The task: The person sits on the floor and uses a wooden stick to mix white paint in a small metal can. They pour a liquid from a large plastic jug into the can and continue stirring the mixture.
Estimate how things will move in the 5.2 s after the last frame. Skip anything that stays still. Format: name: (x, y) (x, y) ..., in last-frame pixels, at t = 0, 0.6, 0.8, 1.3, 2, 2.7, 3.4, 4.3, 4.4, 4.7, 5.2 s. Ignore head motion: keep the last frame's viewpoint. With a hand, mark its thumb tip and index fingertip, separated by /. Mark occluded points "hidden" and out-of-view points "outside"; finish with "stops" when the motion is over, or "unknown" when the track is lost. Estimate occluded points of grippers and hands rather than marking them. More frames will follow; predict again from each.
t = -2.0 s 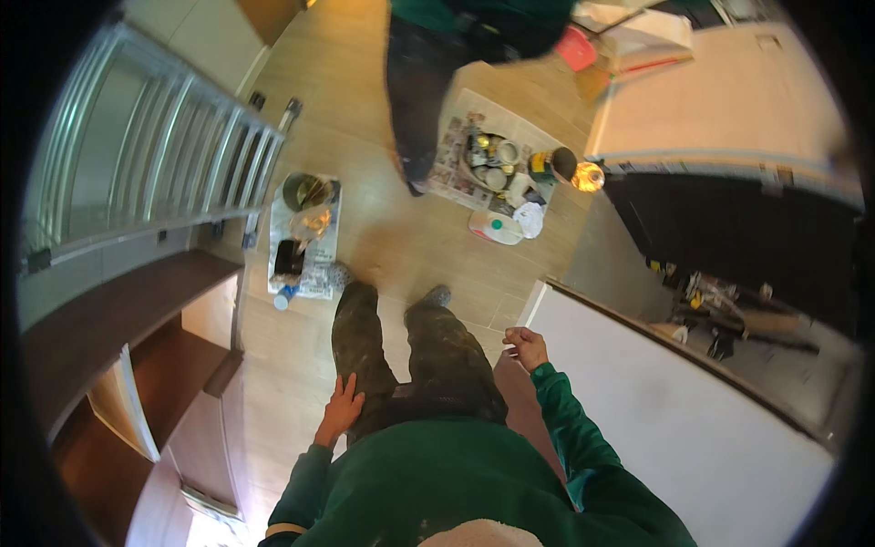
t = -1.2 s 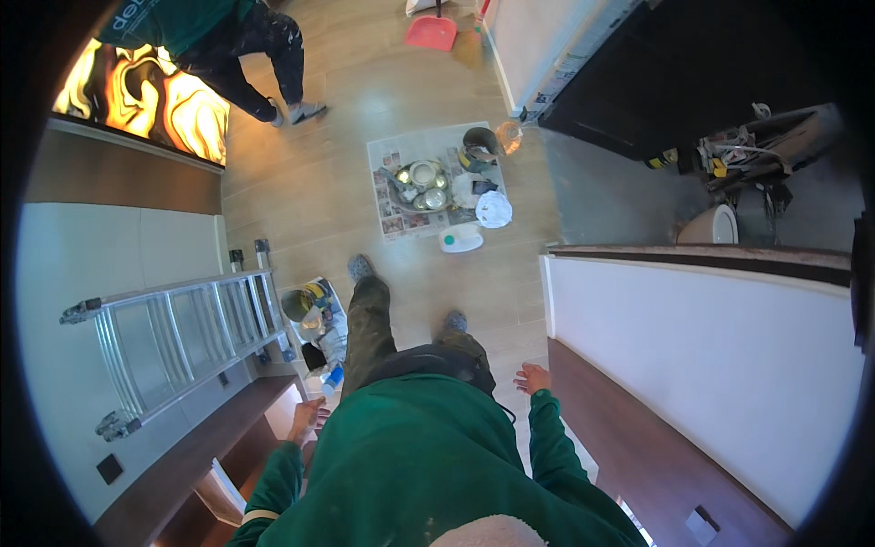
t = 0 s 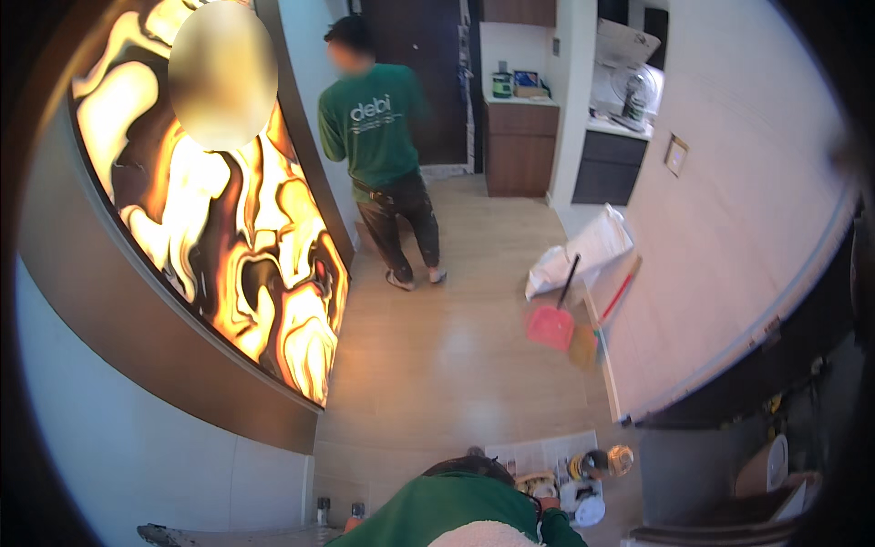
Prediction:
left hand: (374, 513)/(376, 517) (378, 434)/(378, 439) (367, 406)/(368, 411) (377, 384)/(378, 389) (401, 374)/(401, 378) (419, 311)/(419, 316) (499, 333)/(502, 341) (586, 324)/(584, 323) (591, 314)/(588, 314) (585, 308)/(582, 306) (597, 454)/(595, 454)
right hand: (531, 506)/(533, 504) (515, 392)/(512, 394) (493, 399)/(496, 405) (527, 335)/(539, 332) (557, 392)/(560, 387) (534, 450)/(528, 454) (410, 449)/(406, 449) (486, 380)/(474, 376) (491, 376)/(479, 374) (497, 383)/(473, 391) (474, 434)/(445, 443)

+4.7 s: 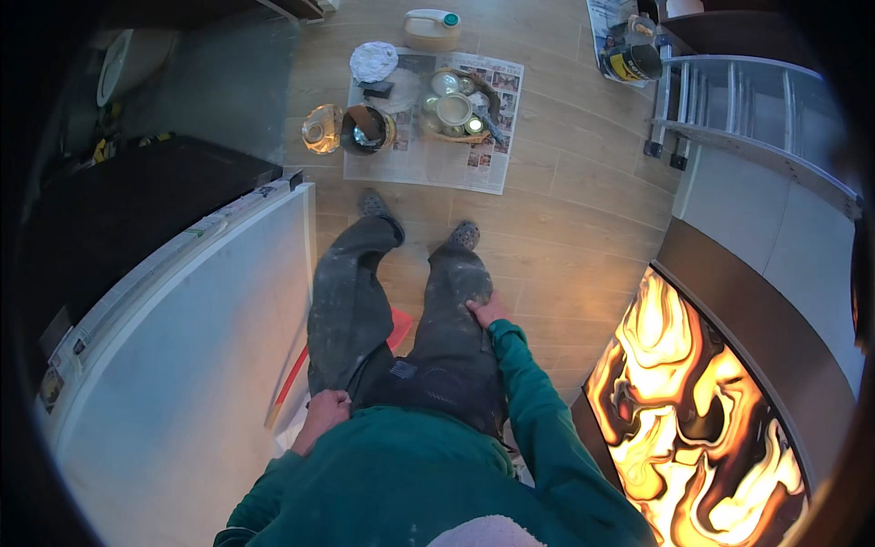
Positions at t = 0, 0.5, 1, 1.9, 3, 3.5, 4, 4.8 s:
flat wooden stirring stick: (364, 123) (364, 123) (364, 123) (364, 123) (364, 123) (373, 140) (371, 154) (398, 143)
large metal mixing can with yellow label: (366, 130) (366, 130) (366, 130) (366, 130) (360, 131) (378, 141) (369, 143) (370, 150)
left hand: (344, 405)/(347, 405) (340, 170)/(342, 169) (364, 92)/(356, 80) (343, 213)/(310, 213) (353, 148)/(354, 148) (370, 161)/(372, 166) (370, 163)/(373, 167) (364, 168)/(364, 169)
right hand: (467, 303)/(495, 291) (503, 230)/(537, 222) (530, 178)/(545, 173) (507, 166)/(527, 160) (525, 160)/(530, 155) (376, 128)/(380, 100) (372, 150)/(371, 141) (421, 149)/(425, 147)

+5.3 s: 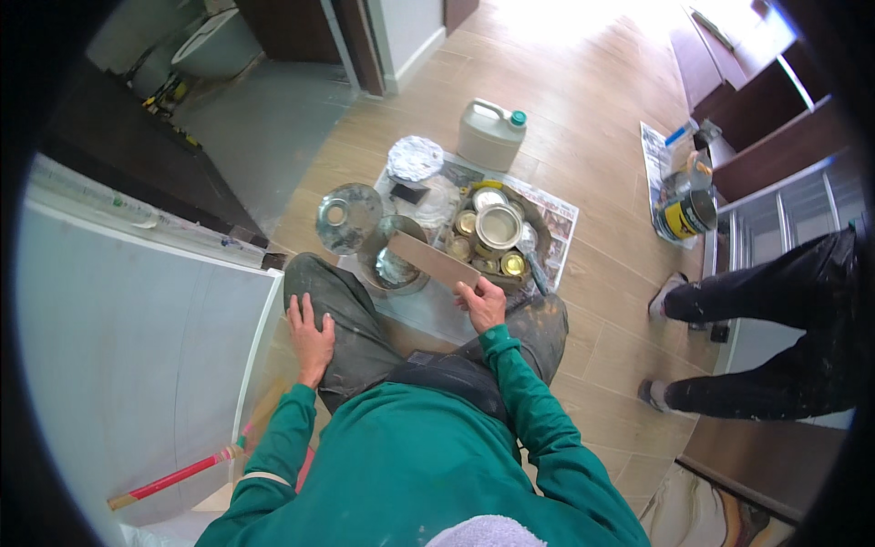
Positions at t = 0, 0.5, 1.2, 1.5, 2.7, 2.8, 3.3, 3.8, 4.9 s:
flat wooden stirring stick: (435, 263) (433, 267) (427, 268) (423, 269) (440, 272) (440, 275) (444, 280) (438, 290) (569, 308)
small open can of white paint: (498, 228) (498, 228) (498, 228) (498, 228) (498, 228) (498, 228) (498, 228) (498, 228) (469, 230)
left hand: (327, 317)/(306, 294) (323, 312)/(305, 287) (327, 310)/(308, 286) (329, 311)/(309, 287) (337, 309)/(316, 286) (337, 309)/(316, 286) (329, 319)/(315, 293) (440, 240)/(431, 202) (463, 251)/(445, 196)
right hand: (460, 285)/(462, 285) (454, 284)/(457, 289) (444, 284)/(450, 290) (440, 285)/(449, 291) (475, 297)/(475, 295) (476, 299)/(477, 296) (483, 306)/(483, 302) (475, 318)/(473, 304) (616, 354)/(612, 345)

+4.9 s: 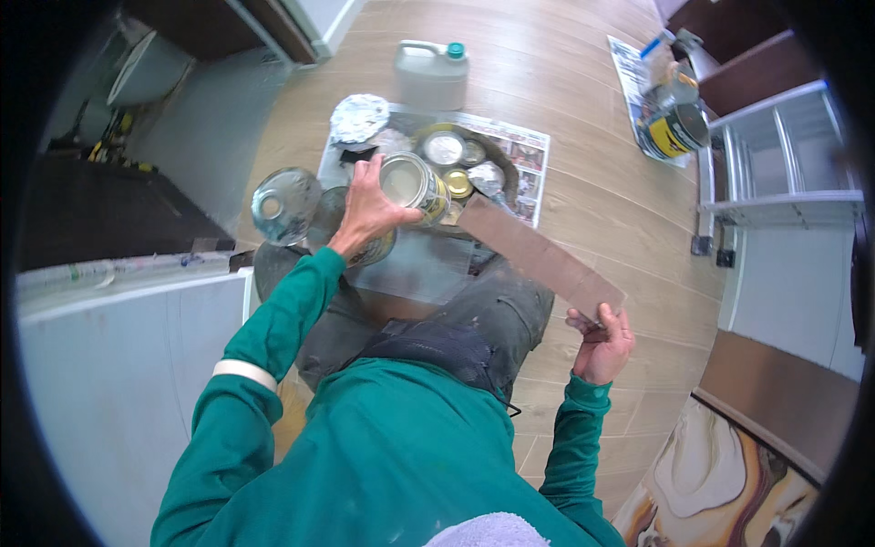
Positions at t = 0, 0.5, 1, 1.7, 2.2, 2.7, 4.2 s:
flat wooden stirring stick: (541, 257) (378, 227) (313, 236) (352, 224) (374, 224) (361, 230) (315, 256)
small open can of white paint: (413, 187) (313, 246) (320, 249) (327, 249) (325, 246) (324, 246) (258, 288)
left hand: (414, 210)/(383, 155) (334, 270)/(295, 212) (341, 274)/(303, 212) (347, 273)/(310, 212) (345, 270)/(307, 213) (345, 270)/(307, 212) (294, 306)/(240, 262)
right hand: (604, 306)/(598, 295) (450, 218)/(443, 206) (337, 227)/(344, 218) (367, 207)/(370, 203) (403, 199)/(401, 201) (380, 225)/(387, 212) (344, 221)/(348, 220)

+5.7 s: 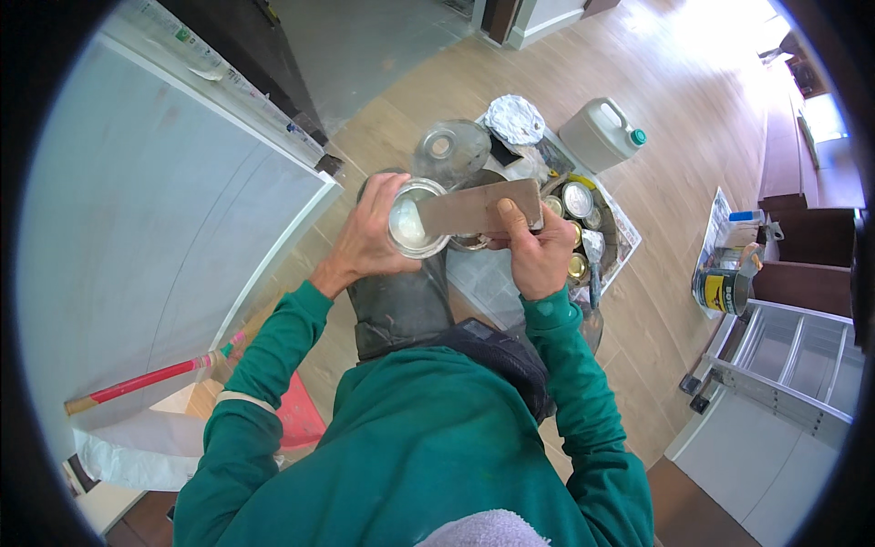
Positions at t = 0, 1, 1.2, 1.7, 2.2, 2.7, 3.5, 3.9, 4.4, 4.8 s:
flat wooden stirring stick: (474, 209) (480, 216) (479, 206) (472, 219) (480, 212) (479, 225) (522, 224) (545, 208) (527, 220) (496, 207)
small open can of white paint: (420, 219) (412, 212) (413, 214) (420, 221) (418, 217) (420, 219) (448, 202) (456, 194) (428, 189) (426, 196)
left hand: (414, 254)/(409, 174) (409, 250)/(402, 169) (408, 250)/(402, 170) (413, 258)/(414, 176) (411, 255)/(409, 174) (414, 255)/(412, 176) (447, 240)/(429, 160) (467, 230)/(436, 155) (444, 221)/(403, 151) (439, 231)/(405, 155)
right hand: (503, 202)/(500, 202) (523, 209)/(514, 208) (507, 220)/(512, 210) (502, 213)/(497, 212) (511, 225)/(515, 216) (522, 218)/(514, 218) (595, 238)/(583, 233) (624, 239)/(609, 231) (568, 227)/(564, 225) (502, 211)/(509, 205)

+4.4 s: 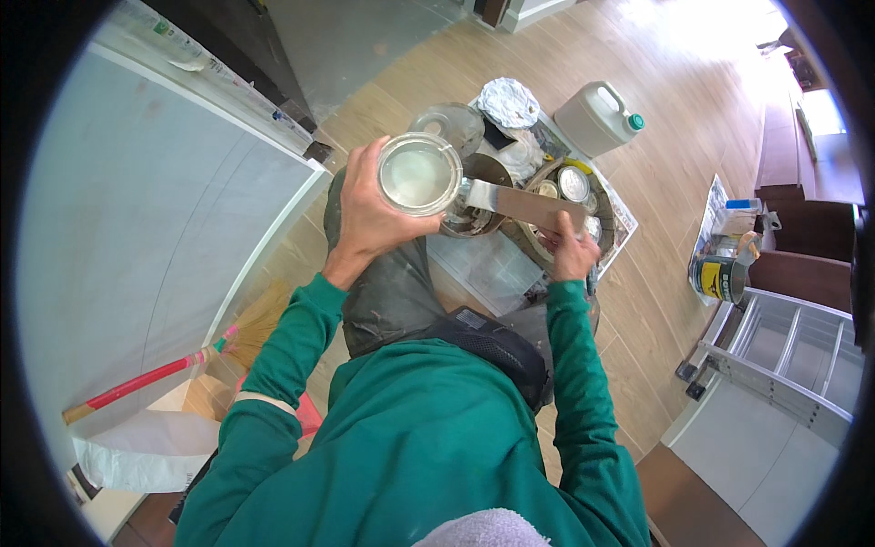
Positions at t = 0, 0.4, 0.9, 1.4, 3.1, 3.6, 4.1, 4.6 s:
flat wooden stirring stick: (522, 205) (490, 193) (502, 204) (502, 217) (505, 226) (528, 212) (490, 189) (484, 200)
small open can of white paint: (420, 175) (417, 182) (419, 176) (412, 176) (427, 188) (435, 187) (453, 198) (418, 199)
left hand: (436, 208)/(393, 135) (431, 219)/(395, 140) (426, 211)/(399, 134) (422, 211)/(392, 135) (427, 220)/(411, 148) (440, 223)/(421, 147) (440, 234)/(441, 149) (417, 235)/(406, 155)
right hand: (564, 213)/(561, 211) (497, 196)/(503, 190) (516, 212)/(520, 206) (518, 234)/(523, 225) (546, 256)/(542, 254) (596, 236)/(594, 224) (515, 207)/(521, 179) (524, 192)/(524, 183)

